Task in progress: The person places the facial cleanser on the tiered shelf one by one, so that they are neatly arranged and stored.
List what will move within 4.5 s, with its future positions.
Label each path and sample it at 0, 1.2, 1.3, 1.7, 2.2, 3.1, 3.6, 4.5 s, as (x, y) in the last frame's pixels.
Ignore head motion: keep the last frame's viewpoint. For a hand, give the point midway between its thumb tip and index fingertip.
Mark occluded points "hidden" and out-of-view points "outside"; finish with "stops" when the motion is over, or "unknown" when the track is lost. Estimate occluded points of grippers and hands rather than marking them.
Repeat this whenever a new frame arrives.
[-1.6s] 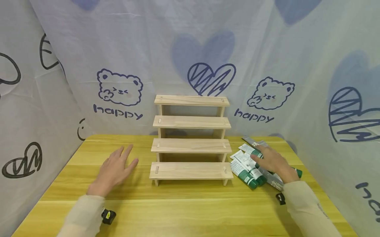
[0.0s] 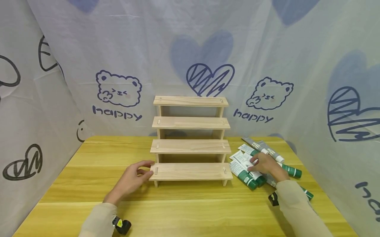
large white cleanser tube with green cap: (248, 166) (250, 157) (250, 155) (251, 142) (253, 121) (224, 87) (208, 81) (196, 81)
right hand: (246, 164) (249, 157) (249, 155) (251, 144) (251, 123) (224, 91) (209, 86) (197, 86)

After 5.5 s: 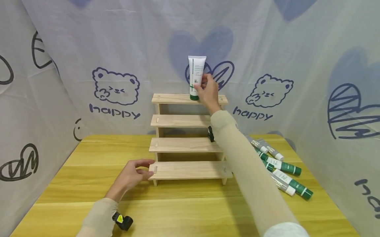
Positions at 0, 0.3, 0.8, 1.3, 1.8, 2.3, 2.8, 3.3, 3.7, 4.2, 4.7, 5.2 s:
right hand: (196, 82) (197, 83) (208, 85) (221, 95) (232, 103) (239, 113) (243, 126) (247, 141) (250, 149) (255, 156) (256, 159) (255, 161)

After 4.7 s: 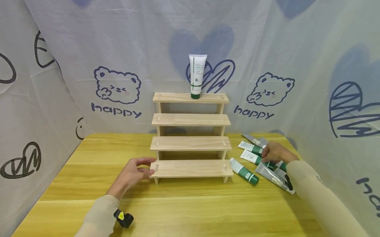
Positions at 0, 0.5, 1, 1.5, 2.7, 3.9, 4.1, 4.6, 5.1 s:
short white and green cleanser tube: (255, 159) (256, 159) (255, 158) (256, 147) (250, 122) (239, 116) (237, 115) (229, 112) (224, 109)
right hand: (257, 158) (256, 159) (255, 158) (254, 148) (246, 126) (236, 120) (234, 119) (227, 116) (221, 114)

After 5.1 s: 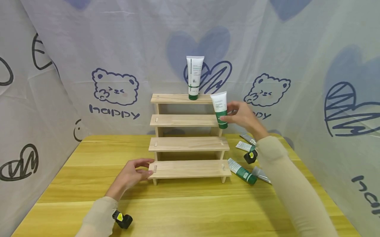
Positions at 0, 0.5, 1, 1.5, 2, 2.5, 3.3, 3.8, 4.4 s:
short white and green cleanser tube: (221, 110) (216, 108) (213, 106) (209, 105) (205, 104) (200, 105) (187, 106) (184, 106) (183, 107)
right hand: (219, 114) (215, 112) (212, 110) (208, 109) (205, 107) (200, 108) (187, 108) (184, 109) (184, 109)

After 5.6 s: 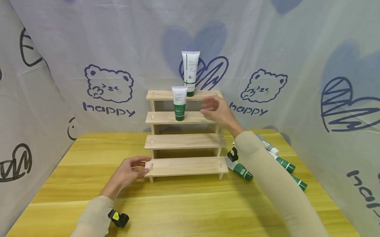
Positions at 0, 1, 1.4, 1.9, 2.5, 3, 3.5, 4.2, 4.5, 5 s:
short white and green cleanser tube: (248, 146) (248, 146) (248, 146) (248, 146) (247, 145) (247, 147) (247, 148) (247, 140) (246, 134) (242, 123)
right hand: (201, 107) (233, 124) (239, 136) (242, 144) (244, 145) (245, 146) (244, 147) (242, 140) (241, 133) (238, 124)

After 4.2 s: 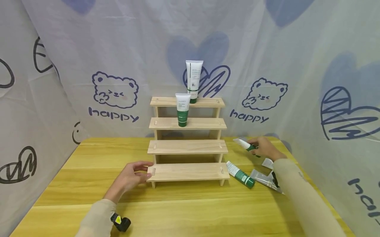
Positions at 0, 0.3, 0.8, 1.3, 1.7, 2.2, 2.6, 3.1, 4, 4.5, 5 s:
short white and green cleanser tube: (249, 147) (247, 140) (243, 130) (240, 122) (236, 117) (226, 113) (219, 112) (213, 113) (208, 113) (207, 111) (205, 110)
right hand: (243, 147) (242, 140) (239, 130) (236, 123) (232, 118) (222, 114) (216, 114) (211, 114) (207, 114) (204, 112) (204, 112)

